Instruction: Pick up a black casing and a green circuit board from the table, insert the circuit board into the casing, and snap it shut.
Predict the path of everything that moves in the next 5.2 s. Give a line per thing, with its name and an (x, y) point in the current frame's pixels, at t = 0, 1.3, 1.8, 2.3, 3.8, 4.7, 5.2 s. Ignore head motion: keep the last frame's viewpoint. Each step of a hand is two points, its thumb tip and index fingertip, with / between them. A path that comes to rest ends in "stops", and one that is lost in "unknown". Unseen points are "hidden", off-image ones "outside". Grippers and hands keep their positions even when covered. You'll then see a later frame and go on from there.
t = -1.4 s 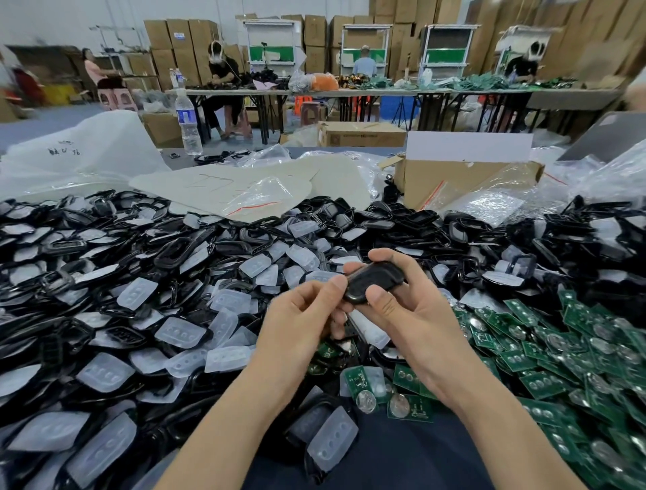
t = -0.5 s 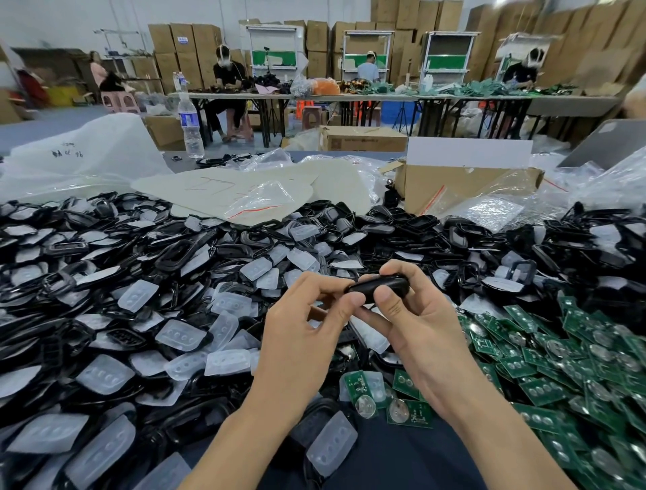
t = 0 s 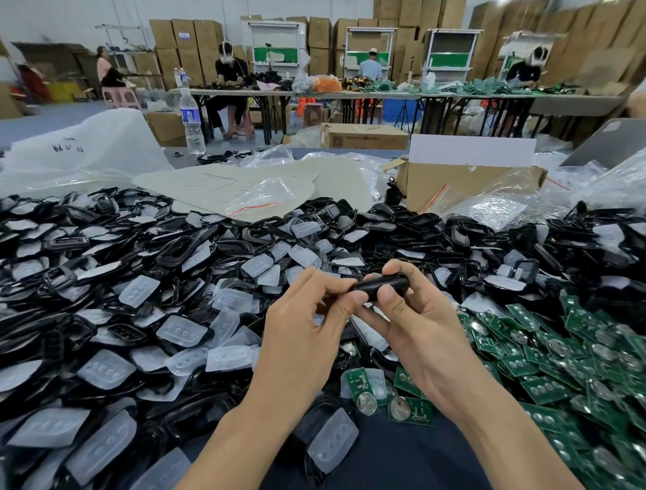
black remote control: (378, 287) (374, 291) (374, 286) (362, 283) (358, 286) (348, 278) (344, 281)
left hand: (360, 293)/(357, 292) (355, 293)/(367, 274) (365, 285)/(370, 266) (337, 282)/(346, 273) (366, 290)/(362, 274) (347, 278)/(357, 269) (329, 263)/(341, 265)
right hand: (376, 283)/(378, 272) (373, 291)/(366, 282) (373, 286)/(369, 274) (397, 273)/(358, 259) (382, 280)/(356, 258) (367, 281)/(348, 250) (357, 284)/(350, 270)

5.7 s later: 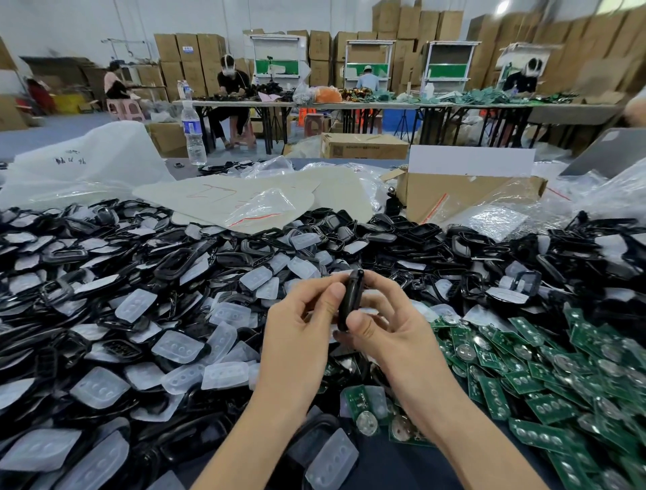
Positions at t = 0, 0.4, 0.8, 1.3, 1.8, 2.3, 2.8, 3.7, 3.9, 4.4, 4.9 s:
left hand: (339, 285)/(355, 278) (363, 300)/(375, 279) (335, 303)/(358, 277) (339, 298)/(351, 280) (336, 301)/(354, 282) (350, 308)/(355, 299) (354, 308)/(356, 294) (357, 297)/(363, 285) (348, 299)/(366, 286) (349, 295)/(365, 287) (336, 288)/(350, 293)
right hand: (343, 317)/(347, 276) (364, 306)/(377, 289) (374, 289)/(334, 291) (375, 288)/(341, 281) (378, 288)/(340, 281) (366, 301)/(368, 290) (373, 290)/(376, 283) (377, 293)/(373, 282) (365, 298)/(361, 282) (370, 299)/(367, 273) (361, 303)/(354, 290)

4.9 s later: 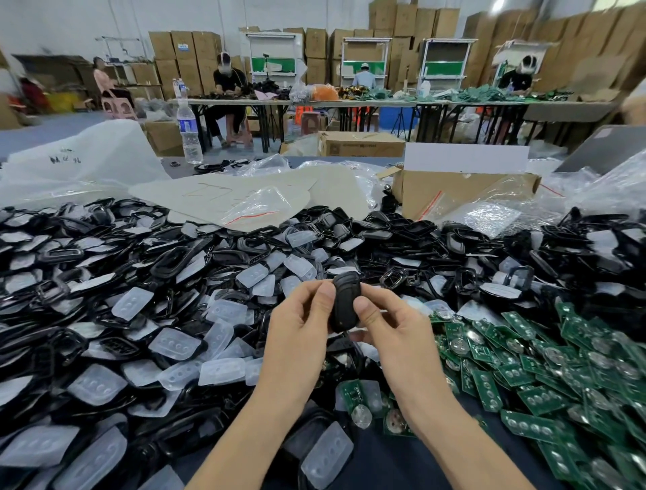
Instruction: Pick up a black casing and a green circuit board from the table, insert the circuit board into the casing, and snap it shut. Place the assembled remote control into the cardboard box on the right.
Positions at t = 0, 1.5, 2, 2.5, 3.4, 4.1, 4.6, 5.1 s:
green circuit board with coin battery: (356, 403) hidden hidden hidden (352, 395) (353, 361) (326, 278) (286, 264)

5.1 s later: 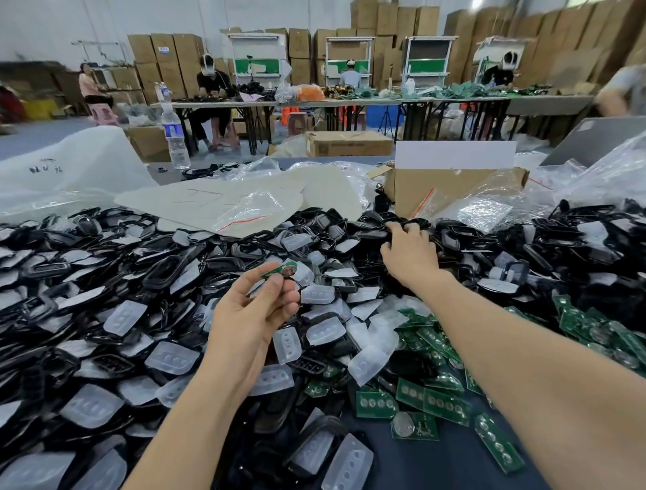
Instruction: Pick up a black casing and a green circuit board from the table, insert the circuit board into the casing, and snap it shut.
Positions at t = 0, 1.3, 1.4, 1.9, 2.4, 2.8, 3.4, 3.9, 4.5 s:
green circuit board with coin battery: (282, 270) (297, 279) (297, 278) (336, 302) (323, 291) stops
black casing half: (396, 230) (349, 280) (352, 279) (362, 298) (351, 288) (330, 283) stops
left hand: (278, 279)/(279, 266) (298, 280)/(296, 260) (296, 279)/(290, 266) (336, 300)/(332, 292) (316, 290)/(315, 282) (315, 291)/(310, 286) (313, 289)/(309, 284) (314, 288)/(303, 283) (314, 286)/(307, 274)
right hand: (388, 242)/(391, 224) (358, 289)/(347, 278) (357, 286)/(349, 272) (354, 279)/(345, 271) (348, 303)/(330, 278) (333, 302)/(318, 278) (328, 300)/(313, 275) (326, 300)/(311, 277) (325, 296)/(310, 285)

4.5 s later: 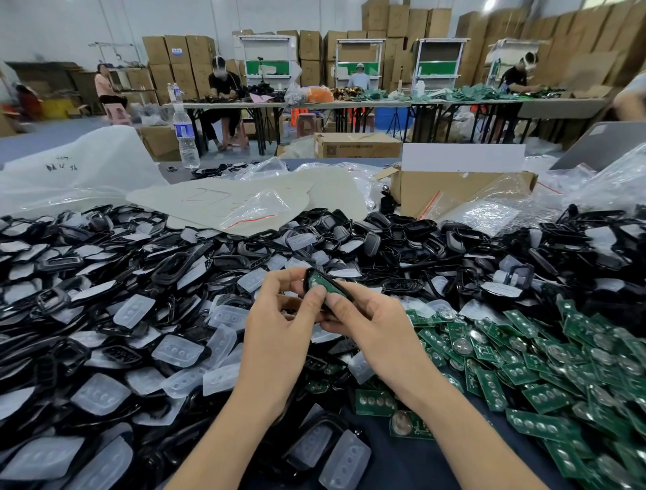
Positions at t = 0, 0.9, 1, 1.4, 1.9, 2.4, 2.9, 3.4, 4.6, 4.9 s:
green circuit board with coin battery: (326, 288) (328, 292) (328, 291) (325, 293) (328, 292) (358, 307) (429, 489) stops
black casing half: (329, 285) (330, 290) (330, 289) (327, 291) (330, 290) (358, 303) (428, 486) stops
left hand: (317, 285)/(310, 273) (304, 282)/(310, 278) (306, 282)/(310, 277) (303, 285)/(309, 282) (306, 279)/(313, 278) (349, 296)/(345, 299) (432, 459)/(418, 457) (199, 365)/(204, 377) outside outside
right hand: (327, 296)/(313, 284) (330, 297)/(317, 283) (330, 298)/(317, 283) (328, 298)/(317, 279) (329, 298)/(317, 285) (369, 301)/(350, 297) (401, 315)/(382, 299) (205, 303)/(193, 285) (33, 241)/(18, 238) (39, 242)/(22, 240)

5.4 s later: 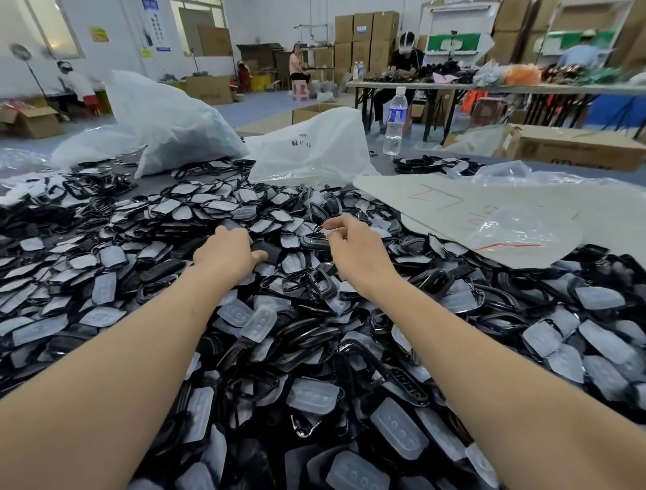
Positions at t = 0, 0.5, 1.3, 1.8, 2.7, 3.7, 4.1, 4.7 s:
black casing half with translucent button pad: (260, 250) (334, 228) outside outside outside outside outside outside
left hand: (264, 250)/(243, 246) (343, 237)/(345, 223) outside outside outside outside outside outside
right hand: (337, 230)/(322, 226) (344, 224)/(342, 226) outside outside outside outside outside outside

